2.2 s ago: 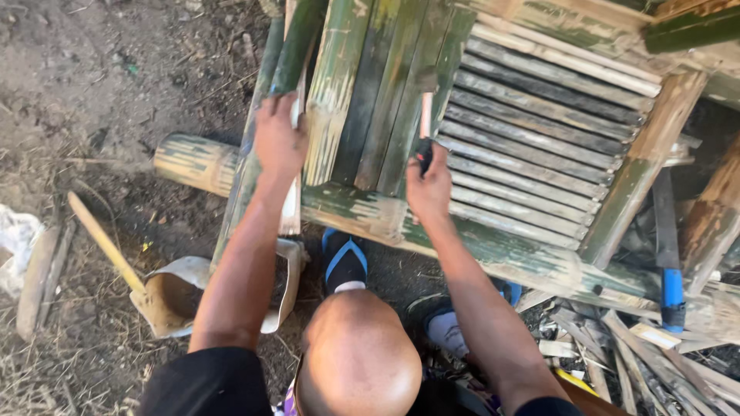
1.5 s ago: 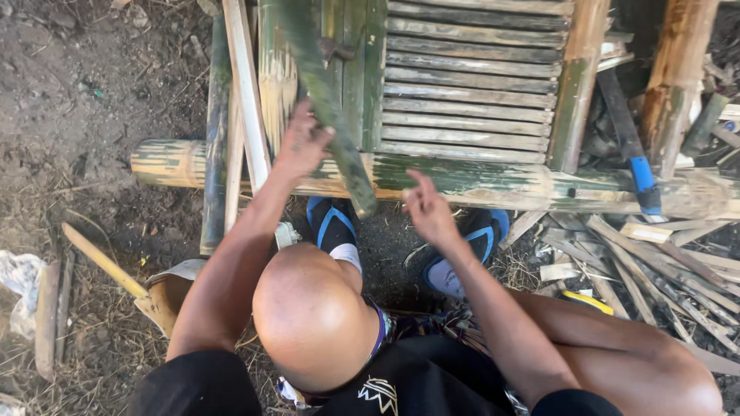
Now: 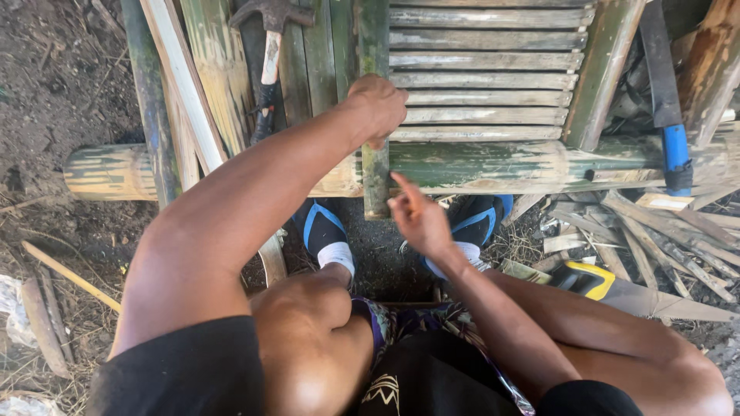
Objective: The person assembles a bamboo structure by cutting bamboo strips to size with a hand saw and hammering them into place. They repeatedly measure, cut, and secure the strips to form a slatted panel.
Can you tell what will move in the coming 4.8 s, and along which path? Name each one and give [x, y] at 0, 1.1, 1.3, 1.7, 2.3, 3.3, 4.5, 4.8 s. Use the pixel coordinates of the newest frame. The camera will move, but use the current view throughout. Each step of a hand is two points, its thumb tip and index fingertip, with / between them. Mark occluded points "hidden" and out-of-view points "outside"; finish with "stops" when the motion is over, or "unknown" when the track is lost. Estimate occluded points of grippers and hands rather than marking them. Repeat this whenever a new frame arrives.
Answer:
machete with blue handle: [667, 104] [662, 227] [630, 223] [609, 190] [605, 178] [656, 172] [652, 126] [651, 115]
green bamboo strip: [373, 75] [473, 153] [490, 166] [507, 167] [507, 163] [616, 191] [539, 166] [431, 52]
right hand: [400, 203]/[402, 170] [637, 243]/[652, 238] [602, 247]/[617, 244] [593, 222]/[615, 210] [594, 218]/[607, 216] [633, 216]/[648, 214] [654, 190]/[676, 156] [444, 111]/[460, 73]

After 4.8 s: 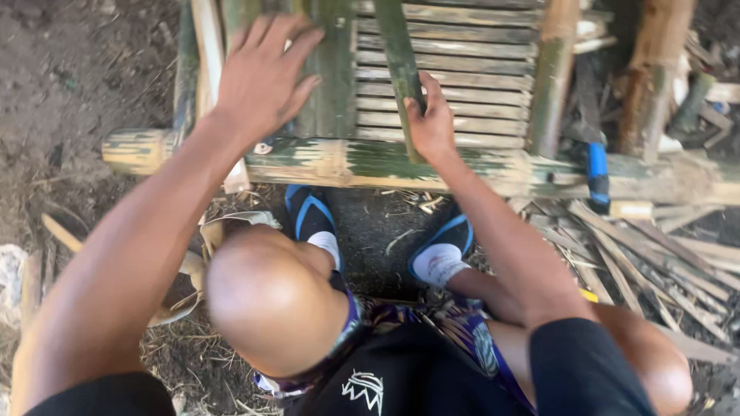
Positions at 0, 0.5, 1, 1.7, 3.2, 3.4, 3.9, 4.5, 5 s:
machete with blue handle: [592, 127] [592, 127] [592, 127] [585, 134] [588, 177] [639, 221] [614, 203] [563, 169] [609, 144]
green bamboo strip: [398, 52] [364, 54] [373, 64] [508, 144] [527, 158] [523, 158] [519, 161] [506, 160] [492, 56]
left hand: [313, 90]/[315, 48] [245, 243]/[246, 241] [250, 249]/[249, 250] [515, 164]/[542, 147] [526, 172]/[528, 161] [523, 172]/[524, 161] [522, 172]/[524, 163] [516, 168]/[526, 160] [488, 93]/[540, 72]
right hand: [409, 100]/[420, 70] [361, 102]/[383, 68] [376, 97]/[382, 91] [582, 168]/[617, 158] [588, 218]/[600, 215] [612, 235]/[624, 234] [596, 229]/[607, 226] [562, 213]/[564, 216] [524, 119]/[547, 77]

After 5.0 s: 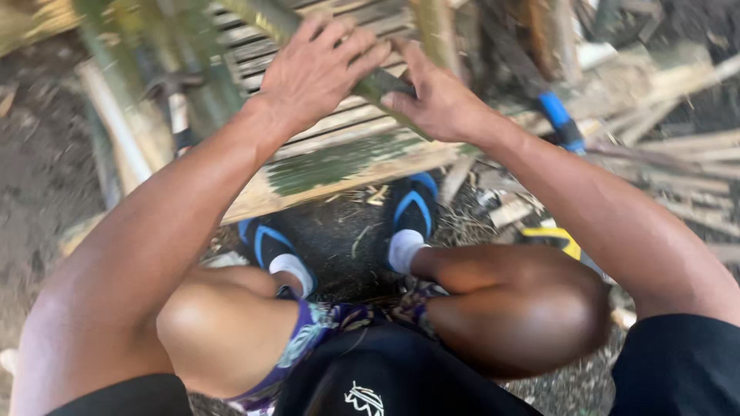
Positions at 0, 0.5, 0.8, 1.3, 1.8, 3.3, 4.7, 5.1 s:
claw hammer: [179, 116] [179, 116] [179, 116] [179, 116] [205, 114] [301, 181] [327, 181] [317, 185]
green bamboo strip: [324, 52] [248, 80] [255, 90] [229, 86] [229, 86] [262, 93] [270, 81] [270, 81]
left hand: [348, 85]/[381, 49] [214, 293]/[216, 293] [231, 290]/[235, 289] [227, 287]/[229, 281] [183, 272]/[187, 261] [284, 156]/[286, 149] [242, 173]/[244, 149] [219, 290]/[223, 285]
right hand: [393, 97]/[401, 48] [278, 124]/[279, 94] [278, 128]/[279, 93] [219, 134]/[215, 107] [219, 154]/[213, 134] [319, 207]/[309, 174] [338, 198]/[326, 167] [324, 203]/[316, 171]

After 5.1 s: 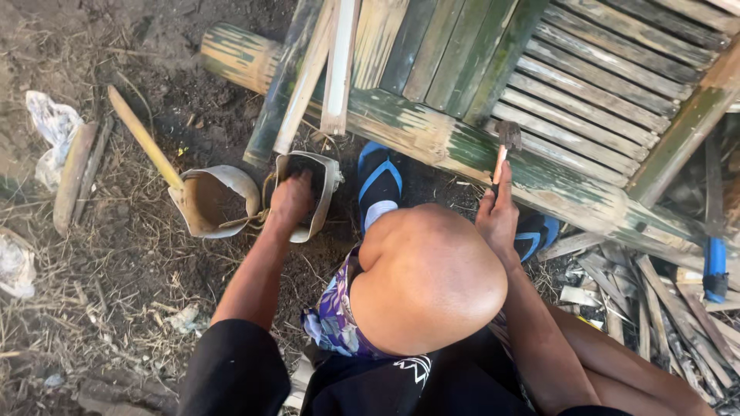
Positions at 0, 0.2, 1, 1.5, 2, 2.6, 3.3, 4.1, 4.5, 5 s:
claw hammer: [498, 173] [496, 171] [591, 20] outside outside outside outside outside outside outside
green bamboo strip: [509, 52] [509, 52] [509, 52] [494, 73] [496, 71] [502, 69] [518, 23] [523, 14] [528, 14] [533, 15]
dark bamboo strip with white inner face: [342, 46] [342, 46] [342, 46] [342, 46] [342, 46] [342, 46] [342, 46] [342, 46] [342, 46] [342, 4]
left hand: [305, 186]/[306, 182] [311, 186]/[310, 185] [472, 8]/outside outside outside outside outside outside outside [378, 18]/outside
right hand: [489, 192]/[510, 162] [487, 191]/[510, 161] [584, 36]/[609, 7] [597, 5]/outside outside outside [609, 2]/outside outside outside [540, 13]/[540, 0]

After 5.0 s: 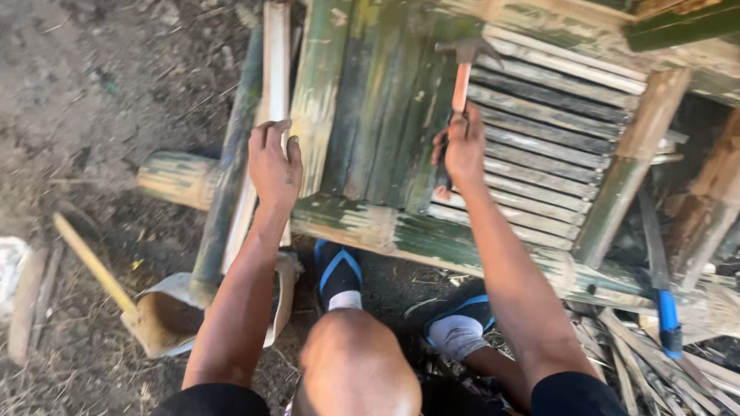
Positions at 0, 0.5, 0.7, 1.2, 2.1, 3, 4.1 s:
claw hammer: [458, 106] [362, 167] stops
machete with blue handle: [658, 268] [658, 268] [658, 268] [658, 268] [658, 268] [658, 268] [696, 351]
dark bamboo strip with white inner face: [276, 110] [278, 129] [275, 124] [412, 161] [452, 160] [448, 164] [486, 169]
left hand: [301, 143]/[294, 123] [281, 169]/[264, 140] [287, 182]/[274, 152] [405, 223]/[405, 201] [440, 187]/[436, 178] [435, 221]/[448, 201] [524, 251]/[509, 222]
right hand: [454, 117]/[453, 103] [387, 212]/[386, 199] [389, 248]/[384, 238] [414, 282]/[429, 256] [429, 266]/[450, 244] [434, 264]/[447, 240] [618, 357]/[642, 360]

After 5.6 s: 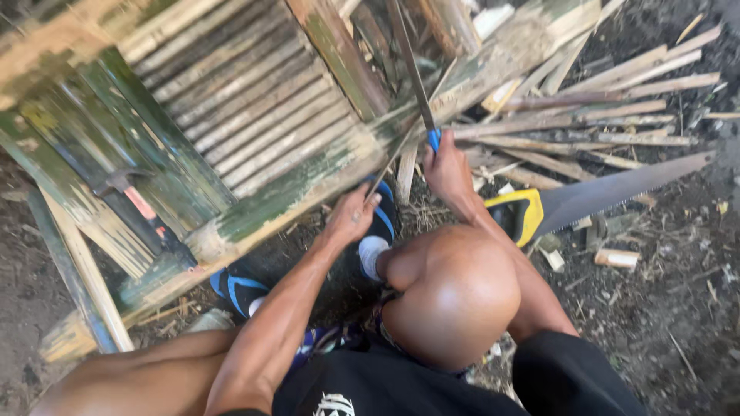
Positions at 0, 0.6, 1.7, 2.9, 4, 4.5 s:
claw hammer: [146, 215] [146, 215] [146, 215] [146, 215] [171, 205] [281, 200]
machete with blue handle: [419, 90] [441, 88] [424, 79] [388, 79] stops
dark bamboo strip with white inner face: [408, 133] [416, 109] [363, 134] [181, 136] [168, 157] [168, 157]
left hand: [378, 193]/[373, 176] [362, 208]/[361, 195] [351, 205]/[330, 182] [192, 338]/[198, 336] [197, 348]/[192, 349] [173, 265]/[167, 257]
right hand: [431, 144]/[442, 131] [438, 140]/[453, 127] [441, 121]/[452, 117] [211, 157]/[204, 125] [197, 228]/[172, 198] [283, 227]/[281, 203]

